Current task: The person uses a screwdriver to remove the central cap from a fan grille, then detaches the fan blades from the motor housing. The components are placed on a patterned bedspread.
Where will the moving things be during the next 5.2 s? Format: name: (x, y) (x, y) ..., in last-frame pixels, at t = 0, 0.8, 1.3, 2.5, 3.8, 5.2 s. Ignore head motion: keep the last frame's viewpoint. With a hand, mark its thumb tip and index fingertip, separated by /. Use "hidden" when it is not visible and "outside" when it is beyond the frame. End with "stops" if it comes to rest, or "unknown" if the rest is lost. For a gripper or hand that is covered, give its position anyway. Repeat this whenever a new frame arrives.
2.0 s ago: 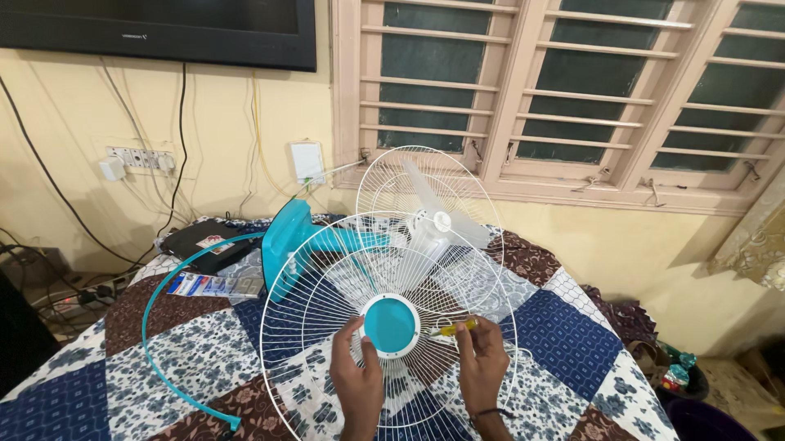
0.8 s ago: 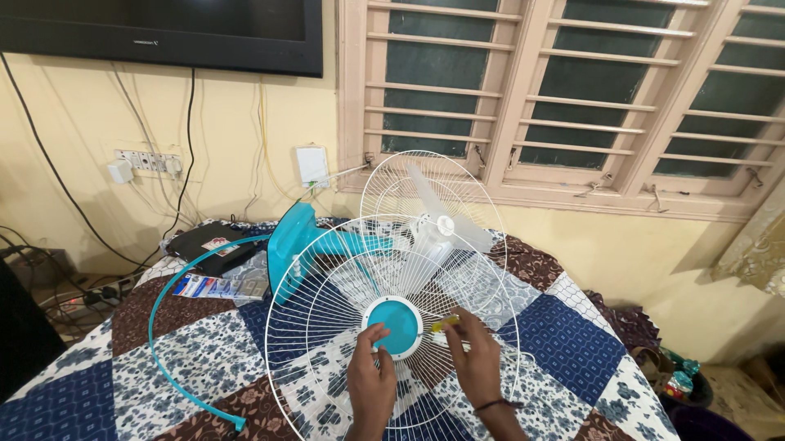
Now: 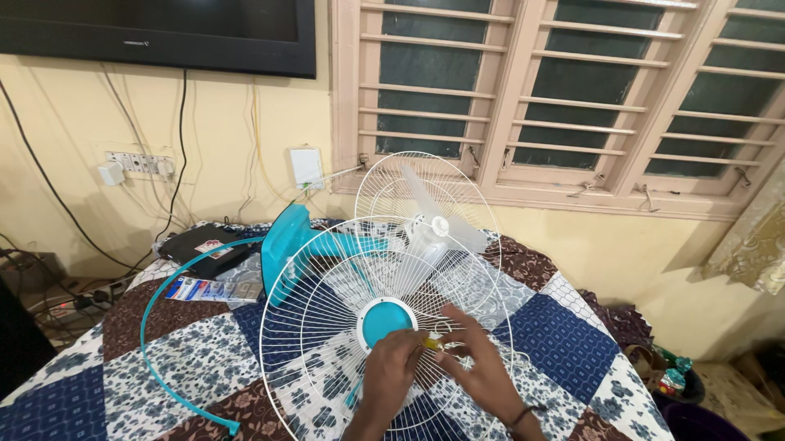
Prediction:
yellow-handled screwdriver: (430, 344) (434, 330) hidden (456, 330) (422, 337) (452, 337)
left hand: (423, 345)/(424, 334) (362, 343)/(345, 308) (424, 351)/(428, 325) (400, 344)/(394, 320) (405, 349)/(402, 320) (412, 355)/(405, 320)
right hand: (439, 355)/(443, 312) (444, 336)/(441, 322) (437, 358)/(429, 345) (476, 321)/(473, 321) (441, 344)/(417, 328) (467, 327)/(470, 329)

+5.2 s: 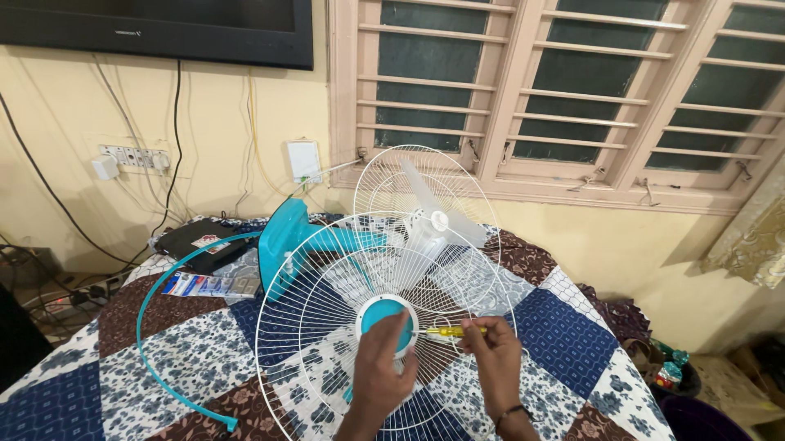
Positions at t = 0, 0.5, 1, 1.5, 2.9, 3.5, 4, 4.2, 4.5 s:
yellow-handled screwdriver: (450, 332) (428, 324) (449, 322) (445, 326) (424, 346) (438, 329) (455, 335) stops
left hand: (410, 351)/(403, 316) (404, 344)/(407, 328) (382, 339)/(382, 310) (357, 341)/(347, 305) (422, 348)/(420, 334) (350, 338)/(340, 311) (364, 335)/(360, 312) stops
right hand: (465, 322)/(468, 324) (479, 329)/(452, 336) (463, 318)/(464, 310) (457, 323)/(458, 316) (418, 352)/(422, 336) (449, 329)/(435, 317) (472, 325)/(471, 325) (470, 327)/(471, 327) (465, 325)/(468, 325)

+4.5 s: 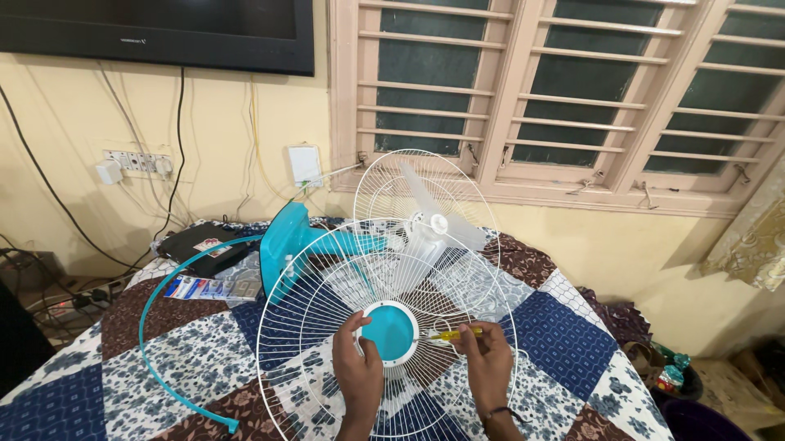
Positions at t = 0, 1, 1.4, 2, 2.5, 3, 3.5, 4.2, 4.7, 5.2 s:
yellow-handled screwdriver: (450, 334) (427, 332) (445, 334) (472, 338) (492, 348) (535, 378) (492, 390) stops
left hand: (364, 339)/(359, 314) (374, 340)/(367, 315) (418, 355)/(416, 339) (411, 349)/(406, 325) (424, 364)/(405, 328) (422, 364)/(406, 325) (421, 361)/(404, 322) (379, 333)/(364, 304) (355, 330)/(344, 312) (366, 331)/(357, 311)
right hand: (464, 327)/(468, 327) (434, 326)/(430, 317) (439, 346)/(414, 333) (493, 332)/(490, 331) (498, 359)/(501, 362) (538, 393)/(543, 398) (498, 401)/(508, 401) (426, 335)/(429, 329) (404, 336)/(423, 347) (414, 338)/(420, 336)

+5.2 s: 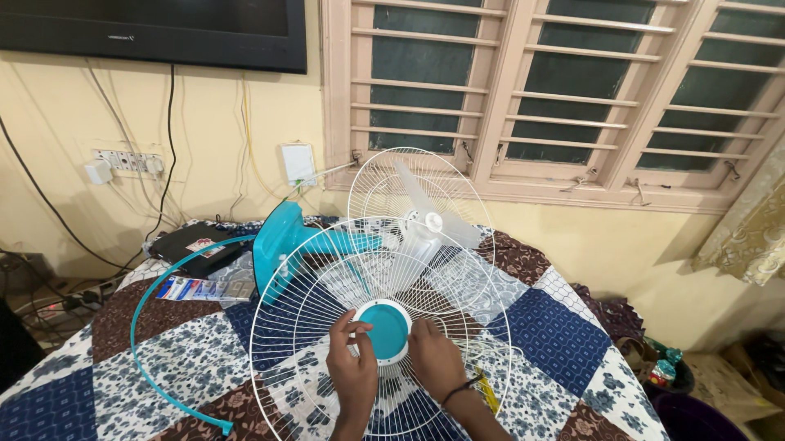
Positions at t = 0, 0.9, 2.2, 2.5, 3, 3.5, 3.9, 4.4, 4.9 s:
left hand: (361, 330)/(352, 310) (369, 329)/(355, 306) (440, 379)/(423, 329) (444, 378)/(423, 332) (446, 375)/(424, 332) (443, 374)/(422, 333) (432, 376)/(414, 325) (392, 346)/(380, 313) (440, 393)/(432, 345)
right hand: (410, 337)/(416, 334) (421, 391)/(419, 380) (511, 373)/(509, 365) (510, 387)/(511, 388) (511, 386)/(500, 382) (524, 376)/(521, 368) (485, 359)/(481, 352) (429, 383)/(428, 367) (497, 360)/(496, 349)

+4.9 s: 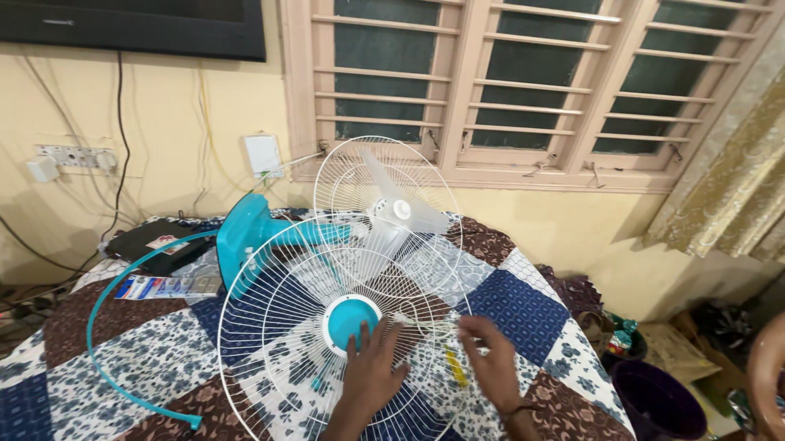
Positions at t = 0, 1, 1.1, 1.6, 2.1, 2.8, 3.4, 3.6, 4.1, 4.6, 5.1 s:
yellow-handled screwdriver: (455, 366) (488, 341) (497, 330) (412, 324) (391, 332) (394, 317) (376, 324) (379, 322) (361, 319) (344, 321) (346, 323)
left hand: (407, 368)/(398, 324) (381, 345)/(377, 306) (380, 345)/(376, 305) (372, 333)/(357, 293) (305, 320)/(305, 300) (358, 375)/(327, 306) (359, 373)/(322, 305) (335, 344)/(310, 291) (328, 346)/(322, 292) (319, 340)/(313, 290) (274, 309)/(279, 294)
right hand: (459, 333)/(458, 323) (501, 346)/(498, 345) (514, 338)/(510, 333) (431, 325)/(427, 321) (411, 328)/(407, 322) (411, 313)/(417, 301) (380, 316)/(388, 300) (383, 311)/(391, 295) (368, 305)/(375, 289) (353, 313)/(359, 295) (355, 318)/(360, 301)

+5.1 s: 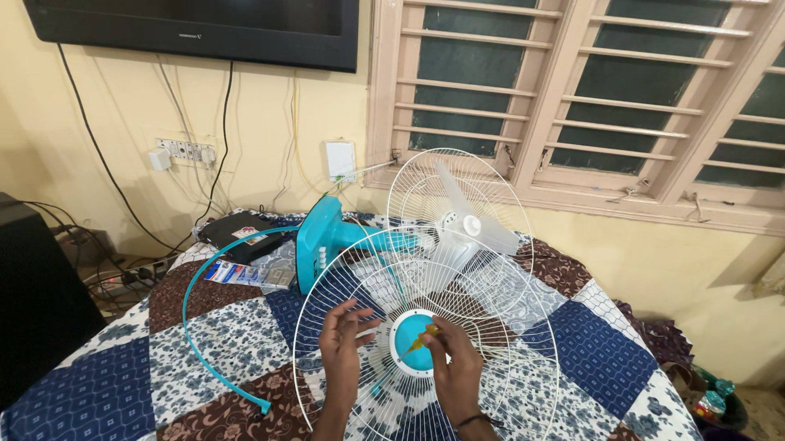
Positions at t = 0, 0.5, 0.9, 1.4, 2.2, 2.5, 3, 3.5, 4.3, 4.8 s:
yellow-handled screwdriver: (420, 342) (415, 343) (410, 348) (418, 348) (414, 350) (416, 345) (428, 341) (415, 342) (424, 353) (414, 358)
left hand: (351, 317)/(356, 302) (347, 317)/(347, 302) (377, 340)/(378, 307) (413, 361)/(414, 351) (376, 349)/(381, 306) (410, 375)/(392, 311) (416, 356)/(425, 338) (413, 354)/(411, 337) (379, 353)/(391, 319) (410, 369)/(410, 358)
right hand: (428, 338)/(435, 321) (421, 339)/(428, 323) (416, 348)/(413, 332) (441, 350)/(475, 307) (415, 355)/(402, 320) (420, 348)/(405, 299) (428, 350)/(422, 297) (453, 330)/(465, 304) (434, 346)/(434, 320) (420, 363)/(413, 320)

